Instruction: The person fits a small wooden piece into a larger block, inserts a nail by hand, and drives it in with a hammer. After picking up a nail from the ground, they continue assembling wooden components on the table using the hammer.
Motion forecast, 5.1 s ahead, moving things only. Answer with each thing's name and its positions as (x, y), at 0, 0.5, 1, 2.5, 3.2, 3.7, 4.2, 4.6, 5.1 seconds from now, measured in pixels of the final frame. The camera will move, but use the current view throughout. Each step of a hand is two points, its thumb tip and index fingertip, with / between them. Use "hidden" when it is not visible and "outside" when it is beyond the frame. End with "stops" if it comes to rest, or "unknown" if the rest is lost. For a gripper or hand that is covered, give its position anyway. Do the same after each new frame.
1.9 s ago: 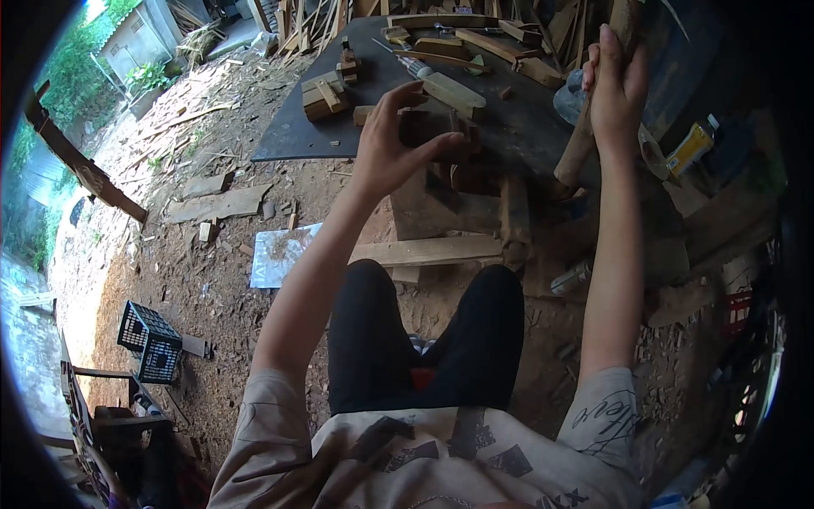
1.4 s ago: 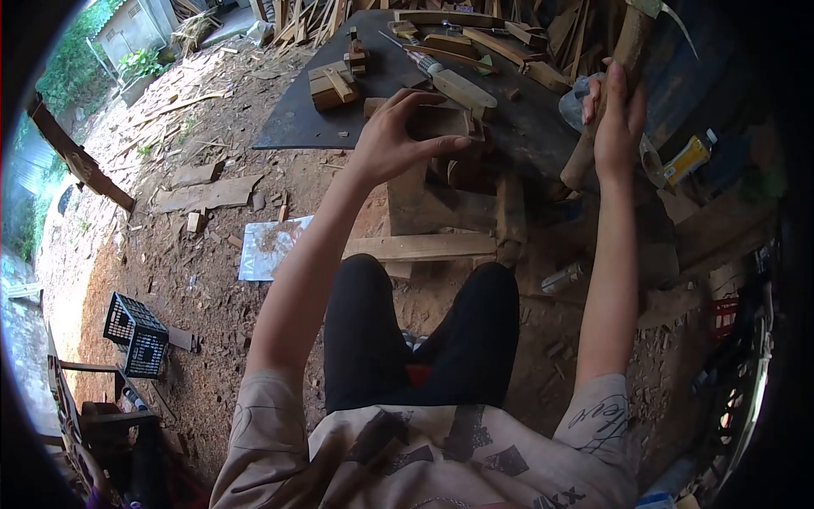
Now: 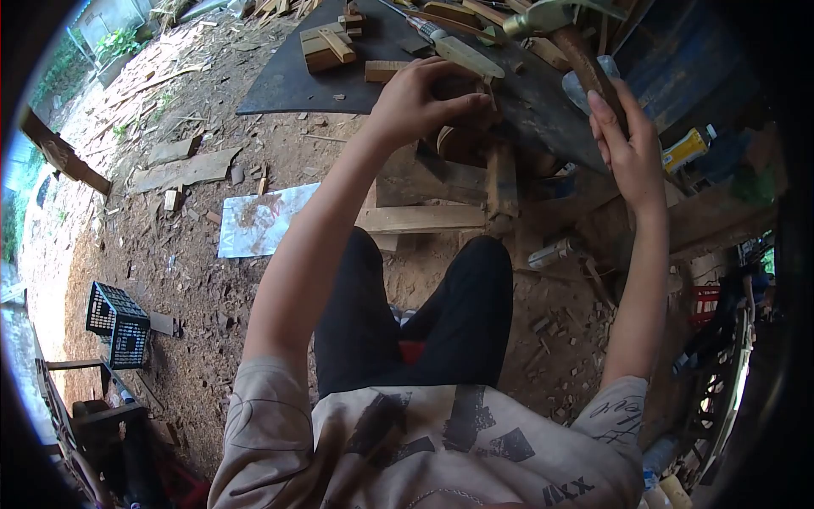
claw hammer with wooden handle: (600, 92) (608, 79) (628, 80) (587, 101) (584, 129) (595, 150) stops
right hand: (592, 95)/(585, 98) (595, 72)/(580, 66) (620, 62)/(596, 49) (572, 99)/(574, 85) (574, 127)/(588, 114) (492, 108)/(499, 82) (485, 106)/(491, 87) (481, 104)/(491, 89) (475, 103)/(490, 90)

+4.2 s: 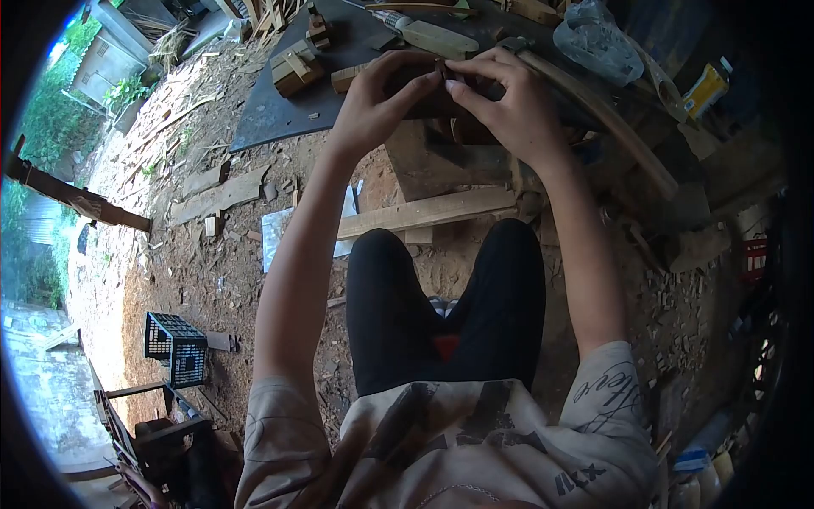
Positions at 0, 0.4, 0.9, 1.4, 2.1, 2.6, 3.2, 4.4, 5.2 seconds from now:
left hand: (430, 78)/(430, 61) (430, 78)/(432, 62) (431, 81)/(432, 62) (435, 82)/(431, 66) (436, 73)/(431, 63) (432, 71)/(432, 62) (425, 72)/(426, 61) (428, 90)/(425, 69) (393, 123)/(360, 86)
right hand: (449, 90)/(455, 65) (443, 89)/(453, 68) (437, 89)/(453, 69) (444, 88)/(454, 69) (436, 88)/(451, 71) (440, 87)/(454, 73) (461, 79)/(459, 63) (557, 45)/(631, 42) (620, 305)/(642, 268)

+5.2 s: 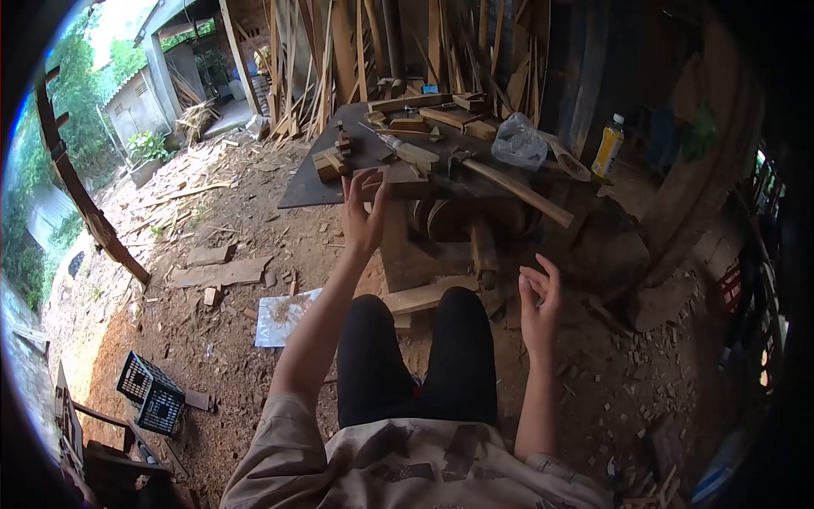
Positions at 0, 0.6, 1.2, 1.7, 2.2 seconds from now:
left hand: (388, 186)/(375, 170) (437, 210)/(418, 190) (480, 218)/(472, 192) (438, 209)/(442, 195) (382, 114)/(393, 118)
right hand: (524, 277)/(536, 255) (519, 287)/(539, 261) (526, 278)/(544, 257) (478, 195)/(484, 176) outside

